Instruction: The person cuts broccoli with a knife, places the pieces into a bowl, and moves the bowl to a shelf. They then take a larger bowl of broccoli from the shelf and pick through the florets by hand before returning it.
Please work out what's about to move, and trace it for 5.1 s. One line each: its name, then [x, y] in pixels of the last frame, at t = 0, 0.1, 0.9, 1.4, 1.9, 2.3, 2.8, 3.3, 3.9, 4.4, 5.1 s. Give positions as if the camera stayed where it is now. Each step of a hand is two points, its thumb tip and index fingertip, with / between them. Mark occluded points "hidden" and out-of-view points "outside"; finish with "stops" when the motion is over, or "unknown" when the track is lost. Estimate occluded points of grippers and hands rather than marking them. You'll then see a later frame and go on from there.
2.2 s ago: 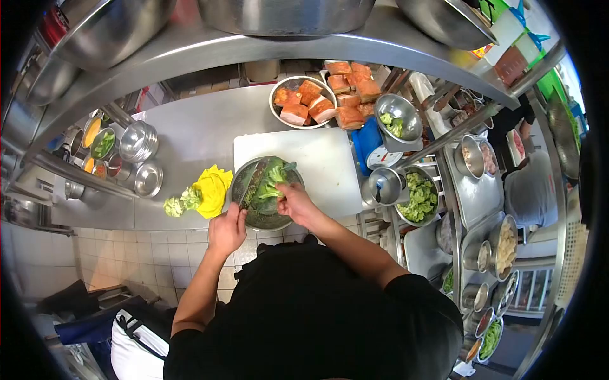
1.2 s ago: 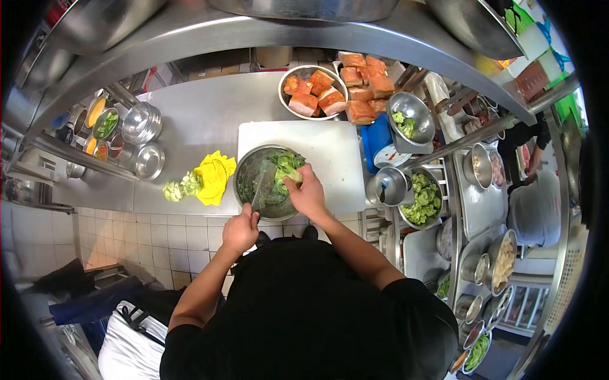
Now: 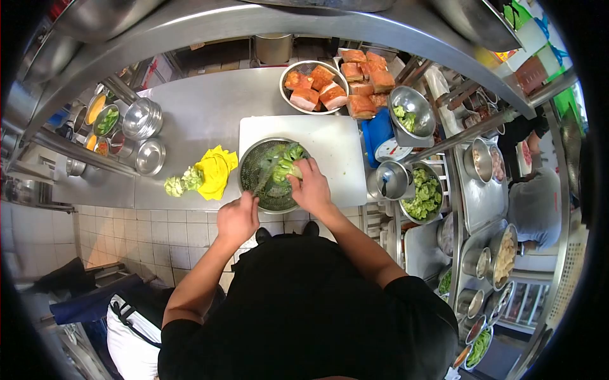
cleaver with red-brown handle: [265, 175] [270, 172] [264, 184] [267, 176] [265, 192] [263, 167] [264, 179] [267, 186] [264, 169] [265, 183] [265, 188]
broccoli head with stalk: [288, 164] [288, 165] [291, 170] [294, 170] [293, 170] [285, 170] [289, 174] [291, 176] [285, 170] [284, 176] [287, 181]
left hand: [256, 200]/[248, 199] [257, 204]/[249, 205] [258, 203]/[252, 202] [257, 200]/[249, 201] [261, 207]/[256, 209] [257, 199]/[249, 197] [258, 200]/[252, 201] [259, 204]/[253, 204] [254, 197]/[247, 197] [254, 208]/[246, 207] [253, 211]/[246, 208]
right hand: [292, 177]/[297, 165] [291, 179]/[295, 166] [301, 177]/[306, 168] [303, 180]/[308, 170] [306, 181]/[306, 172] [304, 186]/[295, 177] [306, 188]/[299, 180] [302, 189]/[302, 183] [302, 183]/[296, 180] [302, 186]/[294, 184] [302, 193]/[296, 189]

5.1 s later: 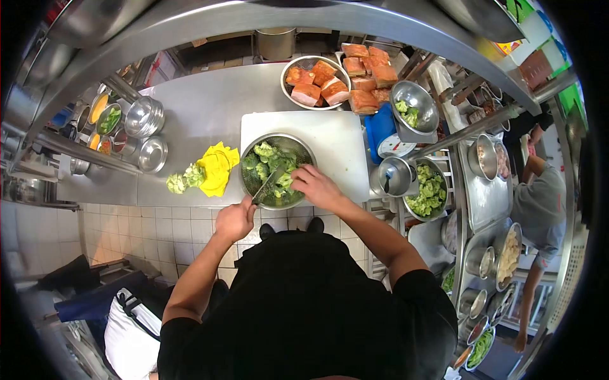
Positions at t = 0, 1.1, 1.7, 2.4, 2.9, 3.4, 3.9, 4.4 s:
cleaver with red-brown handle: [265, 184] [266, 177] [269, 179] [257, 161] [261, 165] [200, 163] [161, 202] [183, 196]
broccoli head with stalk: [287, 178] [288, 175] [291, 176] [295, 168] [292, 168] [294, 161] [205, 152] [201, 166]
left hand: [253, 208]/[247, 205] [255, 204]/[248, 203] [259, 204]/[253, 203] [251, 190]/[244, 191] [252, 193]/[245, 193] [206, 181]/[208, 178] [169, 217]/[172, 214] [187, 213]/[191, 212]
right hand: [302, 189]/[296, 186] [297, 184]/[299, 170] [301, 184]/[301, 171] [298, 181]/[310, 171] [300, 176]/[303, 168] [300, 169]/[304, 162] [203, 163]/[218, 156] [279, 177]/[274, 161]

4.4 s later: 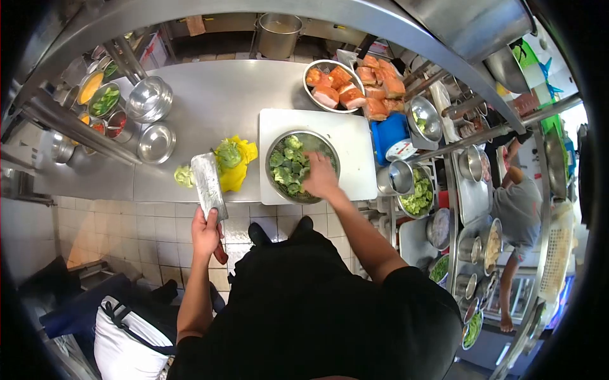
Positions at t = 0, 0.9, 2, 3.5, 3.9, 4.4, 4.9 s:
cleaver with red-brown handle: [209, 189] [287, 173] [250, 166] [259, 157] [260, 159] [302, 163] [300, 174]
handful of broccoli florets: [310, 161] [429, 118] stops
broccoli floret: hidden hidden hidden hidden [317, 161] [332, 158] [328, 159]
left hand: [214, 208]/[217, 207] [287, 192]/[287, 191] [256, 185]/[257, 181] [263, 174]/[264, 172] [265, 178]/[266, 177] [296, 190]/[287, 191] [298, 195]/[288, 196]
right hand: [310, 173]/[306, 157] [431, 123]/[438, 115] [281, 165]/[280, 152] [297, 180]/[285, 173] [310, 154]/[310, 156] [316, 160]/[315, 153] [313, 159]/[315, 154]

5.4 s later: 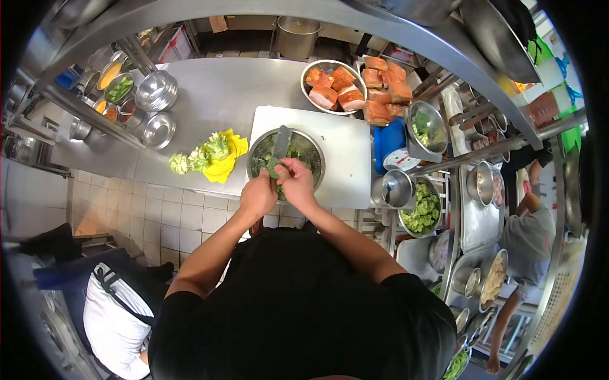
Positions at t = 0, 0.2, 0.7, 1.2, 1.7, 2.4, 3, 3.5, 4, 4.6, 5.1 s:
cleaver with red-brown handle: [280, 148] [273, 160] [248, 159] [251, 158] [252, 160] [272, 161] [281, 164] [281, 158] [281, 163] [287, 150] [262, 165]
broccoli floret: [274, 167] [305, 163] [432, 134] [432, 134] [432, 134] [432, 134] [432, 134] [432, 134] [432, 134] [432, 134] hidden
broccoli floret: hidden hidden hidden hidden [309, 153] [297, 154] [300, 153] [292, 156] [293, 157] [283, 163] [425, 122]
left hand: [273, 178]/[265, 177] [267, 185]/[258, 185] [245, 180]/[240, 183] [248, 179]/[244, 179] [248, 183]/[244, 185] [266, 186]/[258, 188] [272, 193]/[263, 194] [273, 186]/[264, 186] [276, 188]/[268, 187] [279, 183]/[272, 180] [260, 186]/[253, 186]
right hand: [275, 166]/[278, 162] [306, 151]/[302, 151] [441, 122]/[451, 120] [308, 170]/[301, 154] [310, 167]/[306, 137] [301, 156]/[299, 151] [298, 154]/[304, 146] [290, 160]/[296, 151] [292, 162]/[296, 155] [285, 168]/[289, 159] [423, 133]/[430, 127]

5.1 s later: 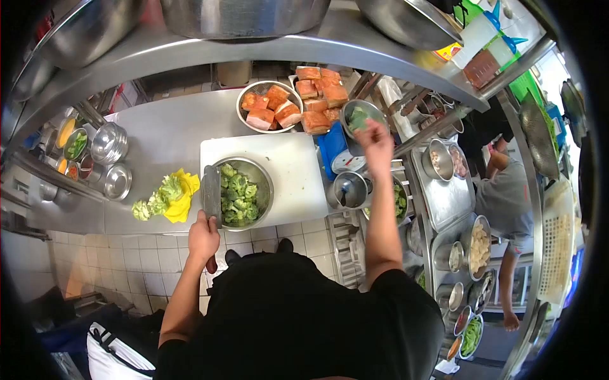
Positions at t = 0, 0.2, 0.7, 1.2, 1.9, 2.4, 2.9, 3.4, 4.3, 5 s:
cleaver with red-brown handle: [211, 198] [207, 198] [205, 188] [198, 195] [206, 197] [220, 193] [223, 186] [225, 187] [230, 195] [234, 184]
broccoli floret: hidden hidden hidden hidden [242, 207] [241, 182] [240, 172] [241, 175] [242, 183] [245, 187]
left hand: [213, 218]/[207, 219] [209, 218]/[203, 220] [207, 207]/[201, 208] [202, 213]/[197, 215] [208, 216]/[201, 219] [222, 214]/[215, 216] [223, 214]/[215, 216] [221, 216]/[213, 215] [229, 220]/[223, 219] [234, 212]/[227, 210]
right hand: [358, 131]/[364, 123] [371, 119]/[382, 111] [239, 188]/[238, 177] [244, 192]/[241, 173] [251, 215]/[241, 196] [242, 181]/[240, 177] [234, 183]/[240, 171] [235, 188]/[244, 173] [238, 186]/[245, 180] [239, 190]/[244, 187]

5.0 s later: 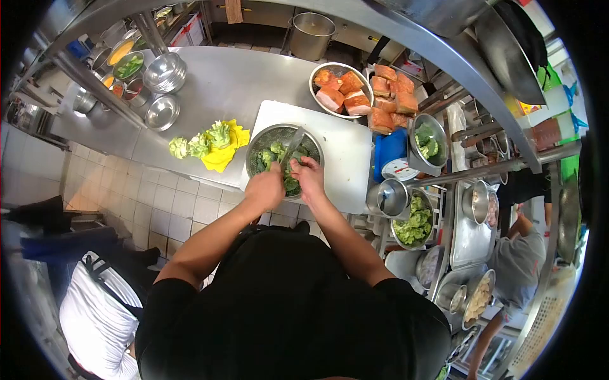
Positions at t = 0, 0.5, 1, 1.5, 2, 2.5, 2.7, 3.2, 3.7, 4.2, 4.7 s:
cleaver with red-brown handle: [290, 152] [271, 145] [252, 149] [255, 150] [263, 155] [280, 153] [278, 156] [281, 149] [282, 156] [282, 149] [259, 155]
broccoli floret: [298, 159] [319, 146] [432, 132] hidden hidden hidden hidden hidden hidden hidden hidden
broccoli floret: hidden hidden hidden hidden [296, 151] [299, 145] [300, 144] [293, 147] [297, 145] [287, 156] [434, 128]
left hand: [280, 179]/[273, 175] [266, 173]/[259, 169] [248, 170]/[241, 170] [250, 170]/[242, 170] [259, 178]/[251, 179] [269, 179]/[260, 176] [268, 182]/[259, 179] [272, 175]/[262, 173] [273, 180]/[264, 178] [276, 180]/[268, 176] [254, 174]/[247, 172]
right hand: [292, 159]/[297, 158] [327, 147]/[324, 140] [422, 129]/[434, 123] [302, 160]/[298, 149] [296, 157]/[296, 145] [293, 153]/[301, 143] [293, 152]/[304, 142] [288, 154]/[297, 146] [292, 151]/[299, 144] [286, 157]/[289, 150] [433, 128]/[437, 125]

